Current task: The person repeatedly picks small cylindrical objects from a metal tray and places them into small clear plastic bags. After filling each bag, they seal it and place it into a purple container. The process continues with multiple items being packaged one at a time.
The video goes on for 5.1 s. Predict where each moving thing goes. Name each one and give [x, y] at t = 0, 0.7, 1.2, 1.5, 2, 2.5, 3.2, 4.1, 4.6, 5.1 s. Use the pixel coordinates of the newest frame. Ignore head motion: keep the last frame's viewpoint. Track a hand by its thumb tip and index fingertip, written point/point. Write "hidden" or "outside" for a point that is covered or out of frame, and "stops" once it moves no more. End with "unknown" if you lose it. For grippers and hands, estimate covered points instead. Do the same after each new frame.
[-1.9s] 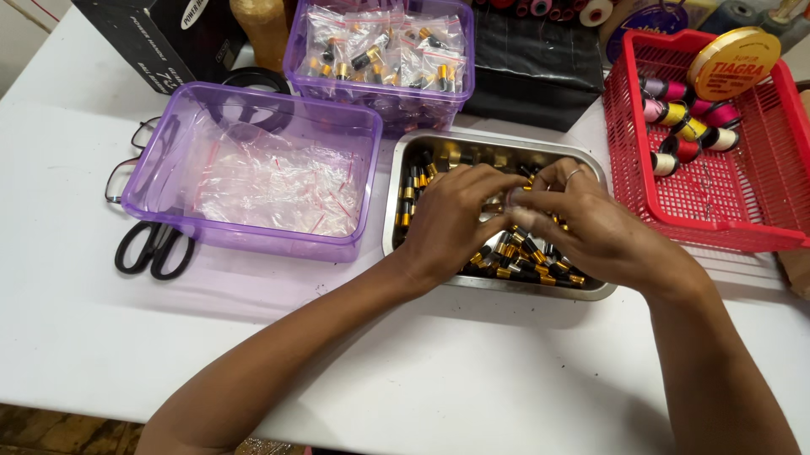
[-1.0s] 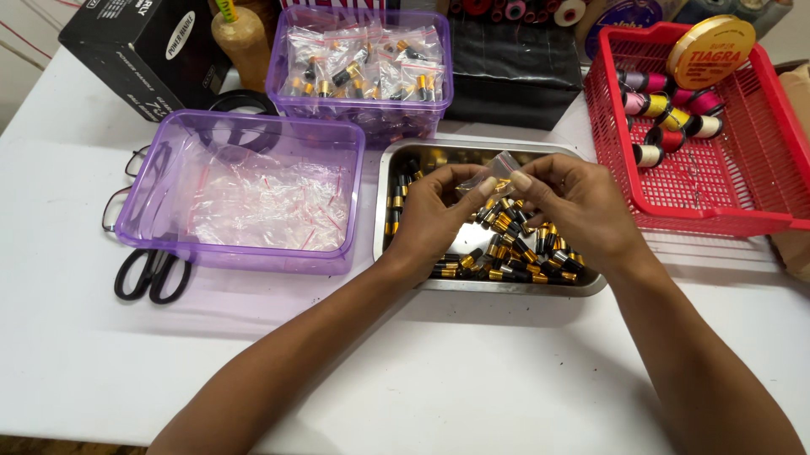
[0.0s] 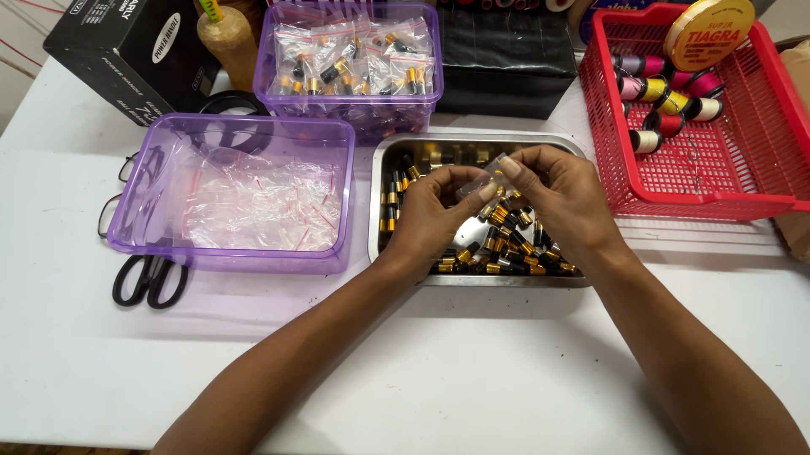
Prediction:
small clear zip bag with black and gold cylinder: [490, 178] [497, 181] [503, 178] [503, 201] [503, 189] [503, 172] [501, 176] [502, 178] [504, 176] [495, 162]
left hand: [495, 189]/[487, 174] [503, 196]/[493, 177] [492, 190]/[490, 172] [477, 167]/[505, 199] [500, 192]/[492, 186] [495, 176]/[486, 170] [504, 205]/[495, 205] [488, 171]/[486, 174] [503, 198]/[491, 177] [495, 187]/[483, 170]
right hand: [502, 159]/[501, 168] [511, 155]/[512, 165] [515, 157]/[517, 160] [506, 175]/[510, 171] [512, 172]/[510, 174] [522, 150]/[521, 162] [518, 153]/[522, 151] [514, 144]/[513, 153] [517, 145]/[520, 152] [518, 159]/[520, 165]

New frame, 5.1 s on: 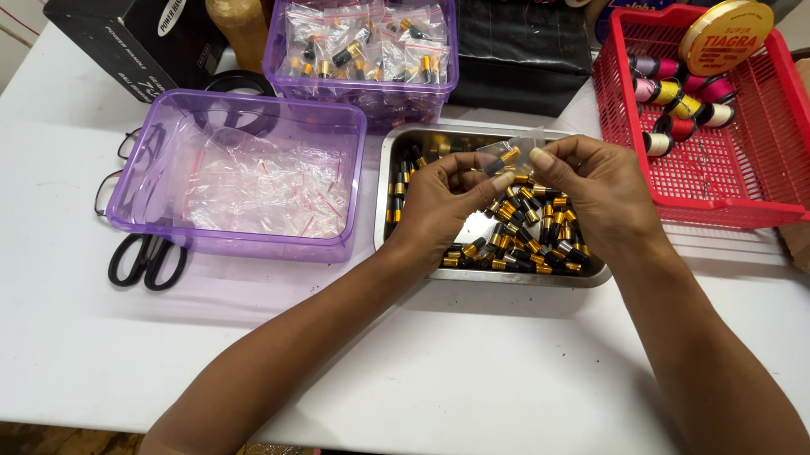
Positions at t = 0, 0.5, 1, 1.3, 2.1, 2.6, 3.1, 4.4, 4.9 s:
small clear zip bag with black and gold cylinder: [509, 155] [508, 153] [510, 161] [499, 163] [429, 64] [404, 57] [437, 59] stops
small clear zip bag: hidden hidden hidden hidden hidden hidden hidden [343, 116] [502, 188]
left hand: [509, 180]/[496, 164] [512, 178]/[497, 164] [515, 189]/[499, 170] [519, 185]/[500, 167] [477, 181]/[498, 204] [350, 125]/[347, 123] [300, 197]/[286, 168] [338, 116]/[335, 127] [498, 201]/[502, 187]
right hand: [534, 153]/[535, 159] [533, 149]/[532, 166] [538, 139]/[523, 135] [520, 151]/[532, 134] [441, 55]/[440, 50] [384, 50]/[391, 43] [506, 184]/[507, 169] [520, 205]/[514, 189] [525, 187]/[523, 167]

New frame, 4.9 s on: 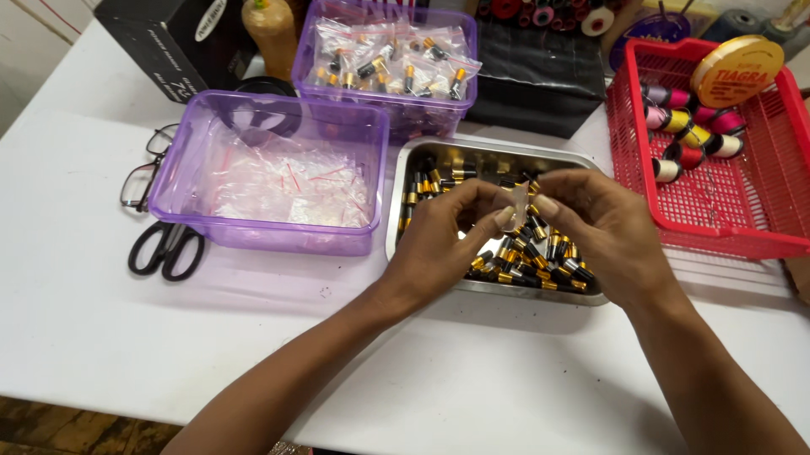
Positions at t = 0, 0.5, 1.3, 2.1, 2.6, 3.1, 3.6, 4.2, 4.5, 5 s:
small clear zip bag: [516, 206] [492, 218] [486, 231] [491, 248] [487, 257] [492, 283] [488, 249] [481, 251] [460, 205] [451, 204]
left hand: [512, 217]/[517, 205] [488, 227]/[493, 213] [480, 215]/[481, 221] [495, 259]/[503, 211] [489, 257]/[504, 226] [502, 279]/[496, 271] [500, 275]/[507, 225] [497, 262]/[492, 241] [475, 216]/[469, 184] [470, 211]/[458, 187]
right hand: [538, 206]/[537, 187] [518, 219]/[510, 191] [501, 233]/[496, 211] [497, 235]/[495, 241] [500, 231]/[484, 253] [505, 287]/[497, 283] [523, 265]/[487, 255] [511, 288]/[480, 237] [647, 169]/[641, 151] [602, 195]/[598, 184]

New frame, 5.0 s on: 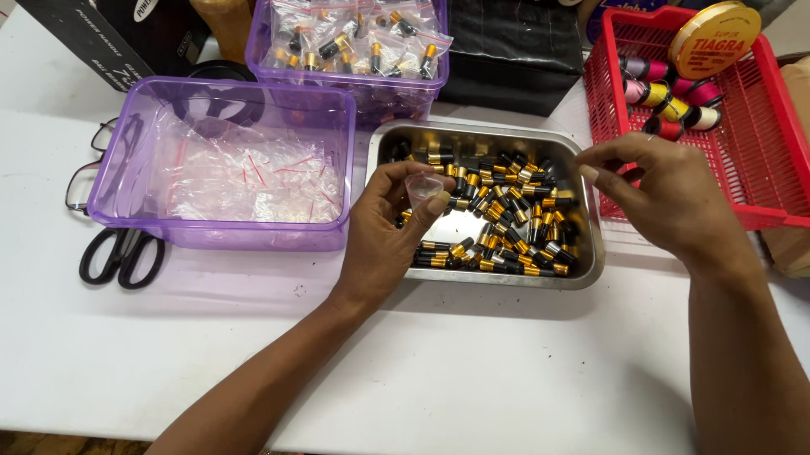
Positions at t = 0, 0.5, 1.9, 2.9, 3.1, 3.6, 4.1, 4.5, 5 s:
small clear zip bag: [424, 192] [413, 183] [392, 184] [394, 188] [401, 187] [446, 220] [450, 224] [438, 224] [443, 214]
small black and gold cylinder: hidden hidden hidden hidden hidden hidden [484, 187] [447, 208] [439, 227]
left hand: [444, 199]/[432, 173] [426, 189]/[422, 164] [392, 187]/[401, 154] [392, 183]/[401, 154] [405, 187]/[406, 157] [473, 232]/[456, 189] [472, 237]/[450, 195] [465, 232]/[446, 194] [471, 238]/[448, 173]
right hand: [583, 175]/[578, 163] [490, 190]/[483, 181] [442, 197]/[437, 199] [436, 225]/[425, 225] [433, 233]/[433, 218] [491, 223]/[480, 224] [484, 199]/[478, 176] [454, 209]/[451, 210] [464, 212]/[453, 213]

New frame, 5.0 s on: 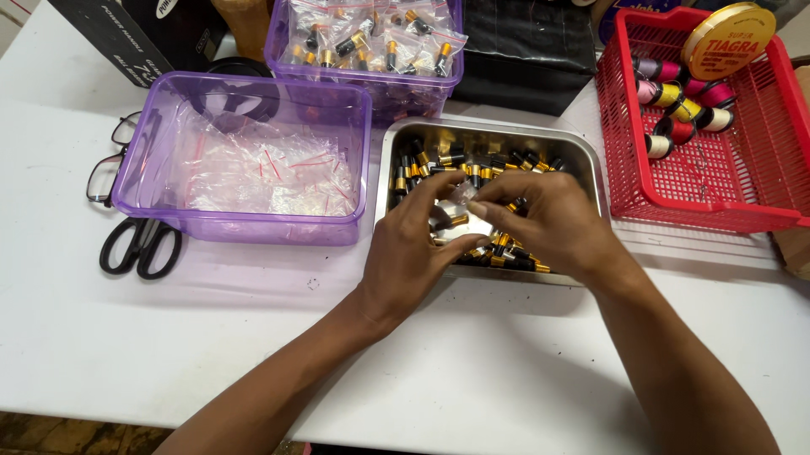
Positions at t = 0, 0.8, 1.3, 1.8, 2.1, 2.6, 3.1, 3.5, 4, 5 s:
small clear zip bag: [456, 209] [464, 190] [467, 193] [462, 204] [459, 207] [455, 203] [454, 209] [460, 204] [481, 194] [487, 205]
small black and gold cylinder: [452, 221] [465, 206] [465, 208] [461, 218] [458, 220] [458, 217] [455, 222] [462, 219] [481, 205] [477, 206]
left hand: [483, 232]/[462, 168] [468, 200]/[457, 183] [464, 196]/[453, 180] [462, 191]/[459, 184] [463, 194]/[460, 192] [449, 185]/[449, 191] [454, 189]/[453, 197] [454, 190]/[454, 194] [470, 199]/[463, 198] [475, 214]/[467, 202]
right hand: [477, 207]/[465, 208] [482, 183]/[482, 190] [483, 176]/[476, 187] [473, 193]/[474, 200] [470, 195]/[466, 202] [474, 186]/[467, 193] [464, 193]/[455, 199] [473, 184]/[463, 196] [490, 171]/[485, 180] [508, 183]/[497, 181]

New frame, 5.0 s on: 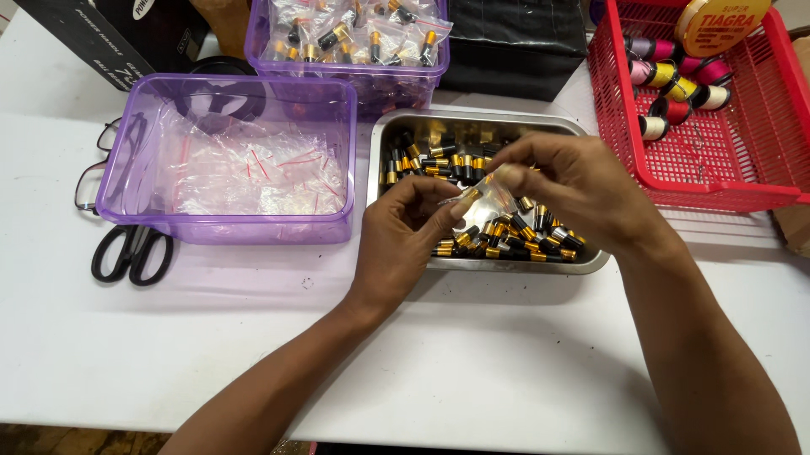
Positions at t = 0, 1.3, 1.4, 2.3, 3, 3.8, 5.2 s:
small clear zip bag: [477, 197] [465, 195] [464, 192] [464, 188] [452, 165] [408, 38] [394, 38]
small black and gold cylinder: [467, 198] [462, 196] [461, 194] [461, 191] [449, 174] [413, 43] [394, 41]
left hand: [465, 207]/[458, 195] [447, 188]/[446, 192] [444, 185]/[442, 184] [467, 202]/[463, 183] [458, 191]/[455, 182] [454, 200]/[456, 188] [469, 232]/[470, 212]
right hand: [498, 173]/[487, 172] [485, 176]/[487, 179] [485, 170]/[484, 176] [484, 166]/[481, 171] [472, 175]/[466, 158] [414, 32]/[414, 3] [405, 64]/[399, 5]

